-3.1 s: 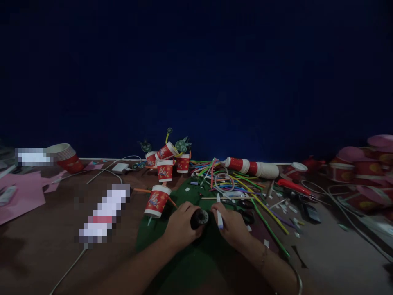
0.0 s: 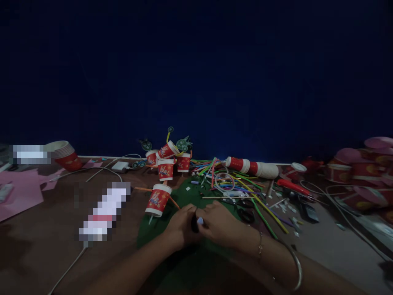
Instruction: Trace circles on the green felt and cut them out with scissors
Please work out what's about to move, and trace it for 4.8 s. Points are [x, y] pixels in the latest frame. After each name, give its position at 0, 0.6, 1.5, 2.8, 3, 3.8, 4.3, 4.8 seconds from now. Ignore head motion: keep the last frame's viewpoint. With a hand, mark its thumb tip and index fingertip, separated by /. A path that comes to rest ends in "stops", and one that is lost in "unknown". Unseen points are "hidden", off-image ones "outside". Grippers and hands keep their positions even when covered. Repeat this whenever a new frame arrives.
white marker pen: [200, 221] [216, 219] [222, 217] [224, 211] stops
black spool with white end: hidden [199, 223] [186, 202] stops
right hand: [200, 224]/[199, 221] [209, 220]/[205, 224] [219, 221]/[213, 216] [212, 209]/[220, 213] [212, 210]/[219, 214] [211, 211]/[218, 215] [210, 209]/[217, 213] [211, 205]/[218, 210]

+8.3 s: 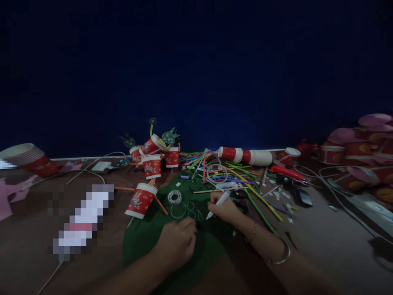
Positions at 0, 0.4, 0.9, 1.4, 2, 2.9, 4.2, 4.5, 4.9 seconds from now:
right hand: [209, 205]/[215, 207] [209, 204]/[215, 206] [208, 200]/[214, 204] [207, 197]/[214, 202] [209, 198]/[215, 202] [213, 203]/[218, 204] [205, 207]/[212, 209] [204, 206]/[211, 209] [204, 203]/[212, 207]

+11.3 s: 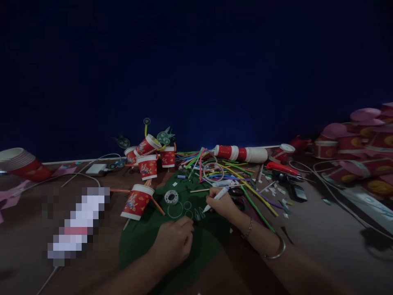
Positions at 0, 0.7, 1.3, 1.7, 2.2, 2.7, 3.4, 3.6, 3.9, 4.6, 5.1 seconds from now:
left hand: [186, 232]/[193, 234] [186, 232]/[193, 234] [186, 232]/[193, 234] [186, 232]/[193, 234] [187, 232]/[194, 234] [192, 239]/[203, 232] [180, 205]/[185, 202] [178, 201]/[182, 198] stops
right hand: [207, 200]/[213, 201] [207, 200]/[213, 202] [206, 199]/[213, 202] [207, 201]/[213, 202] [207, 196]/[213, 199] [201, 192]/[207, 195] [199, 194]/[204, 197] [200, 196]/[204, 200] stops

